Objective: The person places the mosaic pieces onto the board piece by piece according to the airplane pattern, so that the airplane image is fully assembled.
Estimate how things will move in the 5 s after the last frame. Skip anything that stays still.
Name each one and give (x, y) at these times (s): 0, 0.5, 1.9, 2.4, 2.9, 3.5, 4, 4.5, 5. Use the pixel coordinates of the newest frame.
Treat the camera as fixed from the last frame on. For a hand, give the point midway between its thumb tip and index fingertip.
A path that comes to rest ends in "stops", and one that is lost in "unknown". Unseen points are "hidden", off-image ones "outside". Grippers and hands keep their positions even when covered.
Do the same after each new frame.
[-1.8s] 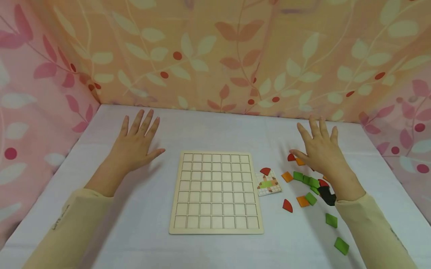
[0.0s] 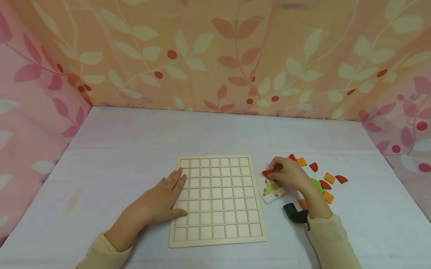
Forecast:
red quarter-circle mosaic piece: (267, 173) (268, 168) (227, 166) (217, 170) stops
right hand: (269, 175) (270, 169) (227, 165) (217, 167) (215, 169) (225, 167) (254, 173) (273, 186) (269, 191)

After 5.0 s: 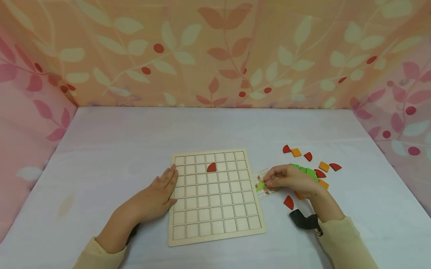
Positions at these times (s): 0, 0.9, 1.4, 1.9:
right hand: (266, 185) (292, 153) (300, 147) unknown

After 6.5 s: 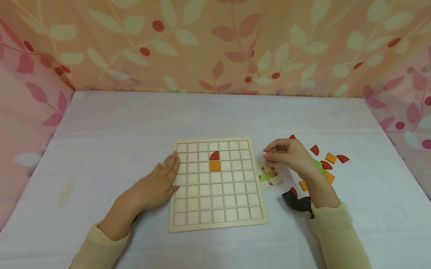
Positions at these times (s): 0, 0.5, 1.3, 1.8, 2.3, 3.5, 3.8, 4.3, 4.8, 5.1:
red quarter-circle mosaic piece: (292, 137) (292, 137) (292, 137) (292, 137) (294, 139) (279, 138) (268, 143) (235, 154) (212, 162) (202, 169)
right hand: (263, 155) (295, 151) (302, 146) (297, 137) (293, 138) (283, 135) (270, 141) (236, 152) (212, 161) (202, 167)

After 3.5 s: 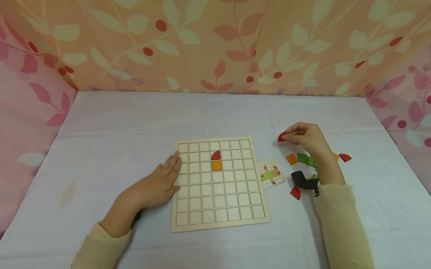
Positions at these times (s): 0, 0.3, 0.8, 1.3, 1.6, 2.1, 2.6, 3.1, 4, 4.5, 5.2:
red quarter-circle mosaic piece: (281, 137) (270, 142) (237, 154) (215, 161) (205, 168) (196, 177) stops
right hand: (285, 135) (272, 140) (238, 152) (215, 160) (204, 167) (195, 175) (196, 176) (196, 177) (249, 165) (266, 171) (269, 168)

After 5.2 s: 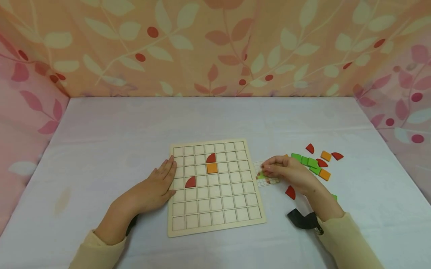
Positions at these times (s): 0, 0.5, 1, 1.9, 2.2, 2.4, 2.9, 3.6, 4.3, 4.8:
green square mosaic piece: (296, 157) (296, 157) (296, 157) (296, 157) (297, 158) (297, 160) (292, 157) (271, 159) (251, 162) (225, 169)
right hand: (264, 168) (271, 165) (293, 156) (298, 157) (298, 159) (299, 160) (294, 156) (273, 159) (251, 162) (226, 168)

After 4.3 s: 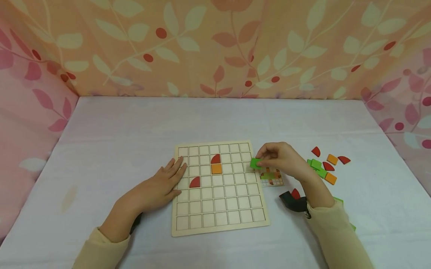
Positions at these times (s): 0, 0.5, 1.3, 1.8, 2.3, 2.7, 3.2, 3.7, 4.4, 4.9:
green square mosaic piece: (256, 164) (230, 170) (208, 180) stops
right hand: (256, 163) (231, 169) (209, 179) (207, 179) (208, 179) (209, 179) (210, 179) (213, 182) (271, 163) (301, 156)

